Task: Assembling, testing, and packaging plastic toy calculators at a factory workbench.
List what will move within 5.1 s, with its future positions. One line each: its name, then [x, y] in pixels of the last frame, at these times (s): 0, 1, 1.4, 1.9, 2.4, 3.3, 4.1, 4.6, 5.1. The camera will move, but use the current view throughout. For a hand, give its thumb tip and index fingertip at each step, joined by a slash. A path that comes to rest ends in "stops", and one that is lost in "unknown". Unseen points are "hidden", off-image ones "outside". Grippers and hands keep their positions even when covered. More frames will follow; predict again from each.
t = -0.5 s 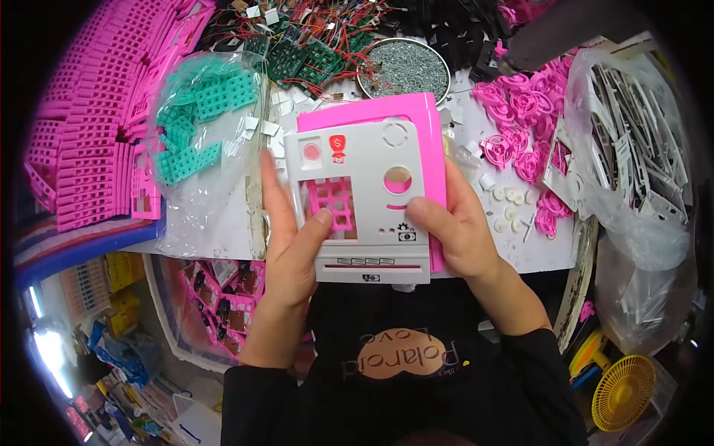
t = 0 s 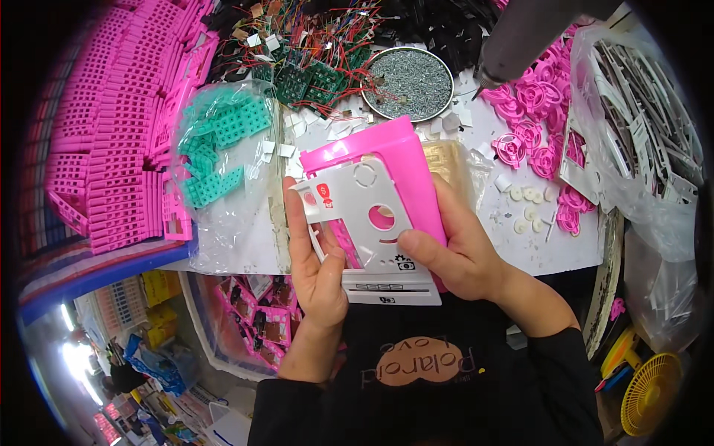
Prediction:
white printed faceplate: [366, 232] [363, 241] [338, 227] [331, 229] [346, 212] [354, 209] [381, 242] [401, 232] [384, 199]
pink plastic housing frame: [377, 201] [367, 215] [351, 210] [344, 211] [352, 194] [358, 185] [386, 208] [400, 195] [400, 191]
left hand: [339, 244]/[288, 186] [333, 259]/[286, 203] [304, 246]/[269, 199] [282, 250]/[253, 211] [252, 193]/[288, 186] [297, 234]/[323, 219] [292, 246]/[282, 195] [368, 232]/[329, 196] [342, 217]/[341, 188]
right hand: [400, 239]/[388, 176] [400, 235]/[377, 190] [403, 280]/[382, 219] [404, 272]/[388, 220] [412, 268]/[402, 219] [423, 232]/[413, 187] [441, 214]/[429, 167] [426, 200]/[433, 146] [460, 207]/[450, 168]

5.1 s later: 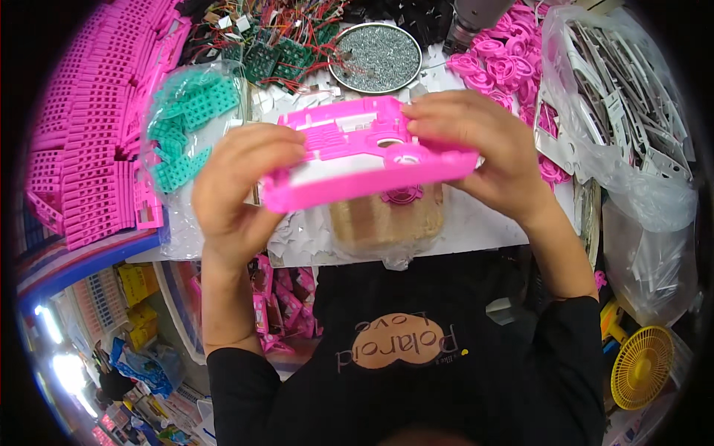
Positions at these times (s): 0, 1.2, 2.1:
white printed faceplate: [346, 163] [371, 142] [367, 143]
pink plastic housing frame: [363, 154] [378, 175] [379, 174]
left hand: [304, 183]/[301, 152] [384, 245]/[399, 196] [391, 233]/[386, 193]
right hand: [427, 171]/[413, 130] [494, 166]/[497, 155] [407, 174]/[406, 169]

